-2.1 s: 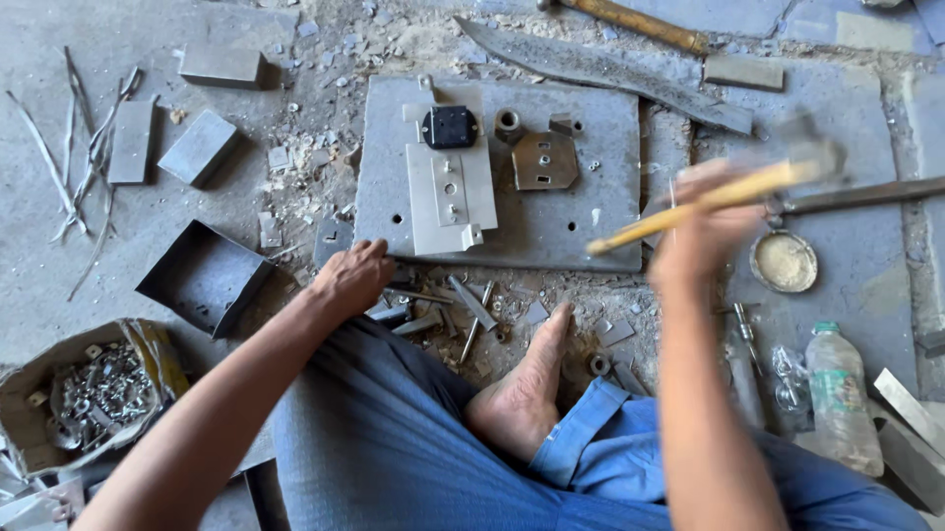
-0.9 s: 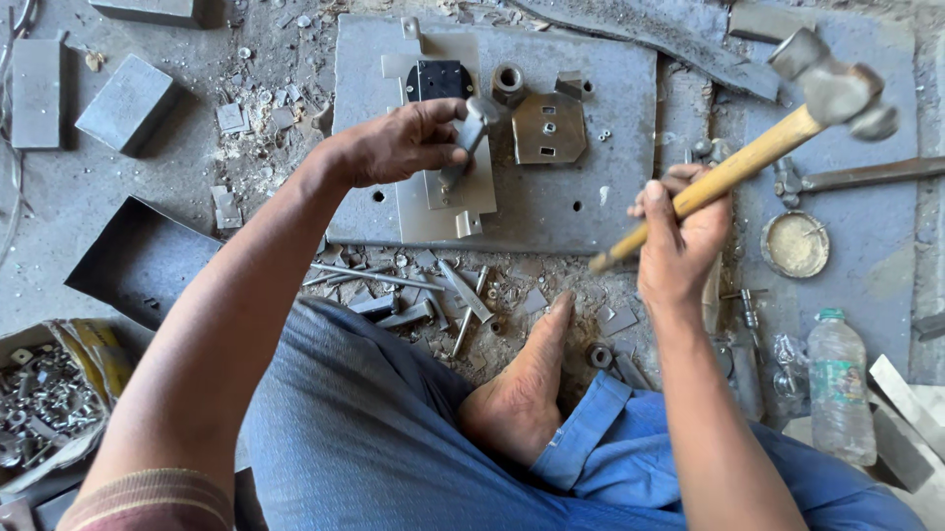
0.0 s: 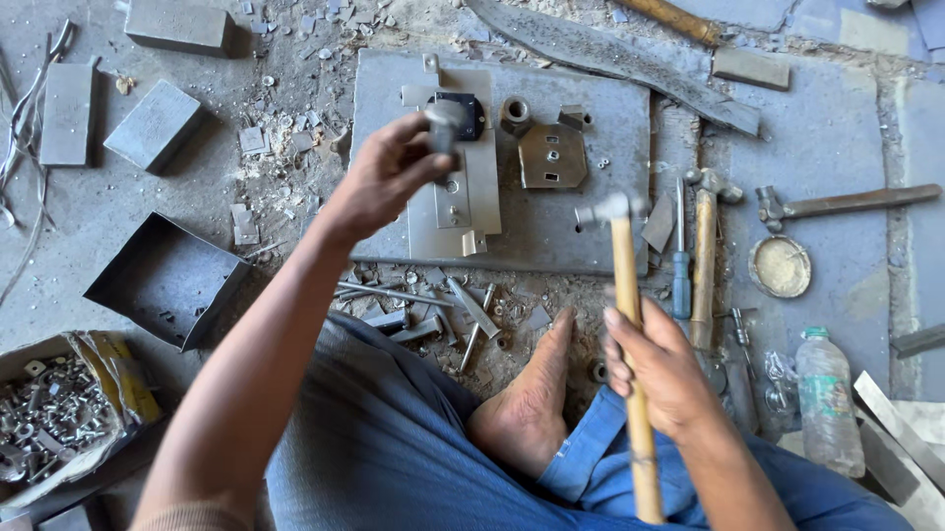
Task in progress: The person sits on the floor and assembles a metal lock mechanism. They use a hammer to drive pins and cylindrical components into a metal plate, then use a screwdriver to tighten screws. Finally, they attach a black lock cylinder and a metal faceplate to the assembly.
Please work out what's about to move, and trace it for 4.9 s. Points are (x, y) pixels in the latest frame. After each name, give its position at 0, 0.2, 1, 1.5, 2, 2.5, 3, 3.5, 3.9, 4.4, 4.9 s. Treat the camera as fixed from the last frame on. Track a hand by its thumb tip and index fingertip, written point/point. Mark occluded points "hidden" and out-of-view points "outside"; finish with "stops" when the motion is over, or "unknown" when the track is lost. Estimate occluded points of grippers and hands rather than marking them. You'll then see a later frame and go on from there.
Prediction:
ball-peen hammer with long bamboo handle: (631, 332) (671, 405) (678, 438) stops
short steel punch: (443, 133) (399, 238) (391, 301) stops
steel lock plate with black lock unit: (453, 174) (453, 174) (442, 141) (327, 80) (339, 88) (359, 85) (415, 114) (553, 282) (559, 284) (566, 292) (569, 295)
slotted metal faceplate with bent tab: (552, 153) (552, 153) (552, 153) (552, 153) (552, 153) (552, 153) (552, 173) (601, 285) (560, 298) (566, 307) (568, 310)
small cylindrical metal bushing: (552, 156) (552, 156) (552, 156) (552, 156) (552, 156) (552, 156) (561, 173) (606, 290) (568, 298) (566, 308) (569, 309)
left hand: (449, 163)/(459, 142) (407, 251)/(421, 237) (415, 143)/(426, 162) (312, 105)/(314, 93) (317, 103)/(321, 97) (339, 105)/(345, 99) (394, 129)/(403, 123) (531, 276)/(538, 282) (510, 263)/(545, 290) (546, 294)/(538, 315) (554, 314)/(549, 322)
right hand: (615, 322)/(606, 306) (645, 357)/(628, 354) (475, 266)/(514, 205) (437, 205)/(454, 163) (475, 276)/(510, 240) (531, 230)/(515, 229) (573, 173)/(564, 168) (624, 299)/(616, 282) (574, 310)/(562, 295) (600, 305)/(624, 295) (589, 312)/(596, 320)

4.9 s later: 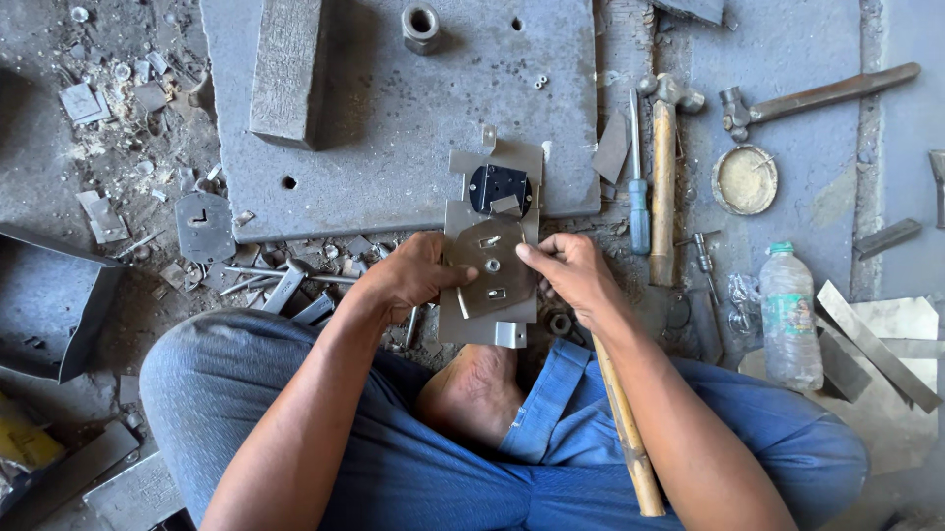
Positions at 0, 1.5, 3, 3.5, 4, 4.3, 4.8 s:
left hand: (480, 267)/(478, 272) (479, 280)/(476, 273) (481, 263)/(473, 275) (481, 254)/(480, 259) (475, 240)/(480, 256) stops
right hand: (520, 255)/(529, 261) (526, 258)/(538, 265) (529, 266)/(537, 262) (528, 257)/(536, 252) (535, 270)/(540, 252) (539, 250)/(549, 228) (538, 242)/(546, 241)

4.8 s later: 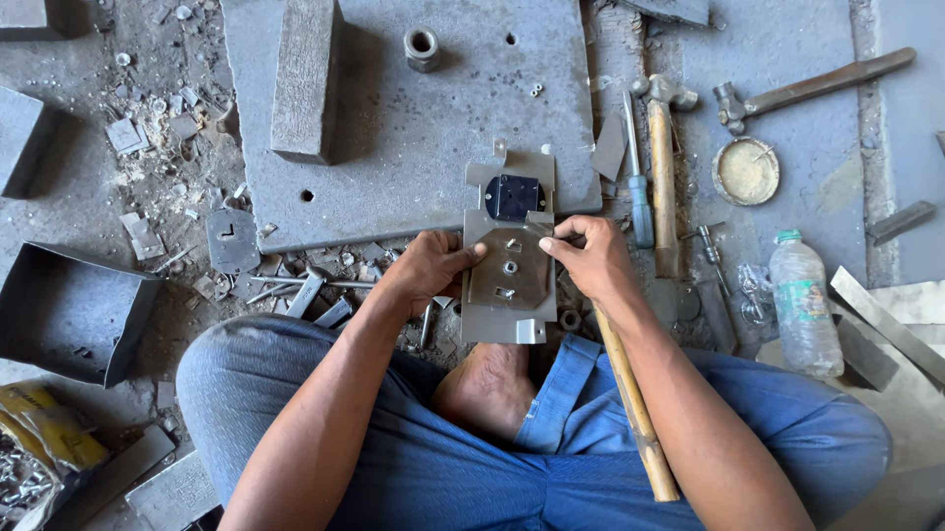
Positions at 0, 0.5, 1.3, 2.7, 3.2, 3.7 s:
slotted metal faceplate with bent tab: (509, 265) (510, 267) (510, 268) (510, 222) (417, 149) (446, 168)
left hand: (484, 247)/(480, 262) (485, 246)/(481, 263) (485, 251)/(480, 265) (479, 223)/(481, 220) (385, 168)/(396, 161) (418, 185)/(423, 171)
right hand: (542, 241)/(550, 240) (544, 241)/(551, 243) (543, 242)/(550, 242) (557, 224)/(561, 214) (511, 289)/(510, 263) (515, 284)/(514, 265)

